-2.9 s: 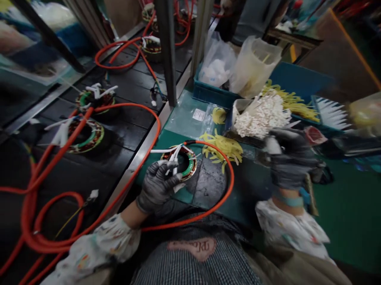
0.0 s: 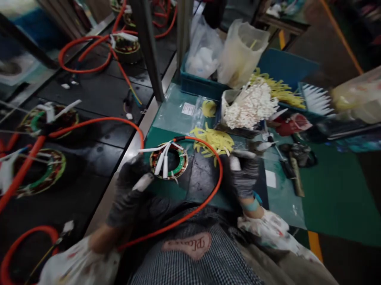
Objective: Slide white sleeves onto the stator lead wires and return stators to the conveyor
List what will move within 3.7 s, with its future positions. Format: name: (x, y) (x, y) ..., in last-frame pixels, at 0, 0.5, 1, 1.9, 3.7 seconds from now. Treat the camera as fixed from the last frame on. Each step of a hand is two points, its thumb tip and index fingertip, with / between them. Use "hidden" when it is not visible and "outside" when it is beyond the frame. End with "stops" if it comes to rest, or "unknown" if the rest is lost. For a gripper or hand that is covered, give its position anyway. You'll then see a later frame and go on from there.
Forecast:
copper-wound stator with orange cable: (169, 161) (172, 158) (172, 161) (191, 178) (194, 167)
small white glue bottle: (264, 146) (236, 162) (202, 182) (207, 185) (265, 149)
white cable tie: (176, 179) (175, 182) (175, 184) (188, 205) (173, 205)
left hand: (153, 174)/(153, 163) (178, 148)/(171, 144) (174, 154)/(171, 142) (187, 174)/(199, 161) (199, 171)/(204, 151)

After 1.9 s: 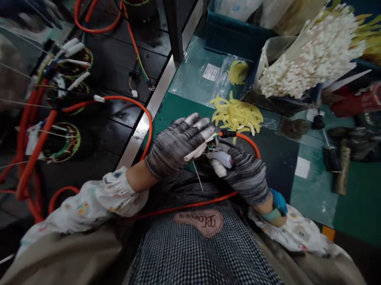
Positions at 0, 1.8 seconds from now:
copper-wound stator with orange cable: (204, 149) (208, 139)
small white glue bottle: (221, 158) (311, 123)
white cable tie: (198, 176) (183, 173)
left hand: (200, 145)/(215, 132) (213, 145)/(223, 122)
right hand: (211, 159)/(207, 152) (218, 156)/(215, 152)

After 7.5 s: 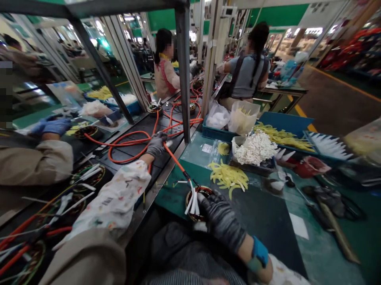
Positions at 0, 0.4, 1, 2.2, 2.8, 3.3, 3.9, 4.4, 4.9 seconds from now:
copper-wound stator with orange cable: (199, 202) (198, 185) (204, 188) (200, 194) (200, 190) (202, 190) (201, 190) (199, 190) (203, 191)
right hand: (190, 228)/(192, 195) (209, 186)/(199, 177) (231, 223)/(223, 216) (226, 210)/(231, 211) (232, 228)/(222, 222) (229, 188)/(223, 190) (220, 190)/(218, 191) (224, 181)/(218, 182) (223, 179)/(216, 184)

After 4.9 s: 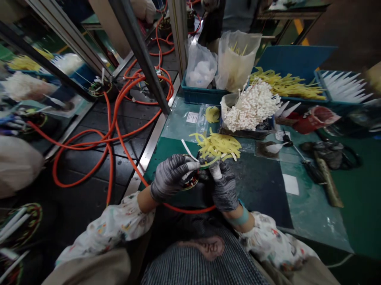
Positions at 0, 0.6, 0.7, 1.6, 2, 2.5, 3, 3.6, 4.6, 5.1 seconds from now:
copper-wound stator with orange cable: (186, 174) (183, 175) (184, 175) (179, 181) (177, 186) (185, 186) (188, 186) (198, 178) (183, 169) (183, 170)
curved yellow insulation strip: (208, 164) (204, 174) hidden hidden hidden hidden hidden hidden hidden hidden
left hand: (192, 168)/(200, 165) (195, 173)/(192, 170) (195, 169)/(190, 167) (182, 183)/(169, 168) (172, 206)/(162, 173) (183, 206)/(168, 175) (193, 207)/(172, 175) (197, 192)/(184, 163) (175, 180)/(188, 175) (190, 186)/(192, 174)
right hand: (207, 158)/(201, 161) (198, 175)/(198, 172) (194, 180)/(195, 174) (175, 200)/(168, 195) (172, 203)/(166, 199) (191, 185)/(190, 164) (191, 194)/(190, 170) (201, 189)/(196, 176) (196, 159)/(189, 154) (251, 131)/(258, 130)

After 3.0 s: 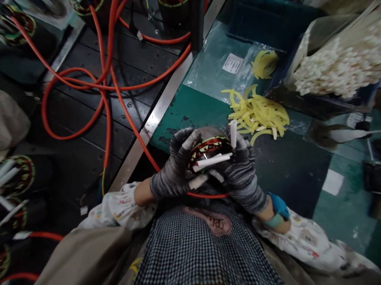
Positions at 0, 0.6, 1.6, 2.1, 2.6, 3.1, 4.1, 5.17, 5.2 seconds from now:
copper-wound stator with orange cable: (210, 154) (223, 146) (205, 132) (205, 133) (208, 133) (208, 133) (206, 133) (201, 133) (200, 133)
white cable tie: hidden hidden hidden hidden (232, 151) (209, 136) (208, 145) (208, 142) (208, 142)
left hand: (209, 177)/(197, 134) (218, 162)/(219, 121) (193, 142)/(211, 140) (207, 153)/(218, 141) (210, 153)/(209, 147) (210, 153)/(209, 148) (211, 151)/(209, 149) stops
right hand: (207, 162)/(215, 135) (220, 160)/(218, 145) (225, 123)/(218, 115) (335, 97)/(348, 98) (261, 158)/(263, 161) (210, 146)/(206, 142) (210, 142)/(207, 141) (206, 126)/(200, 130) (210, 120)/(204, 124)

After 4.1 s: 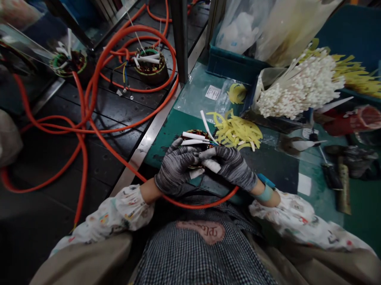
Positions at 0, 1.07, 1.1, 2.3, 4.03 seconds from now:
white cable tie: (199, 161) (199, 158) (199, 158) hidden (203, 135)
right hand: (200, 158)/(198, 157) (196, 144)/(192, 148) (199, 139)/(194, 142) (259, 68)/(265, 65) (230, 205)/(211, 203)

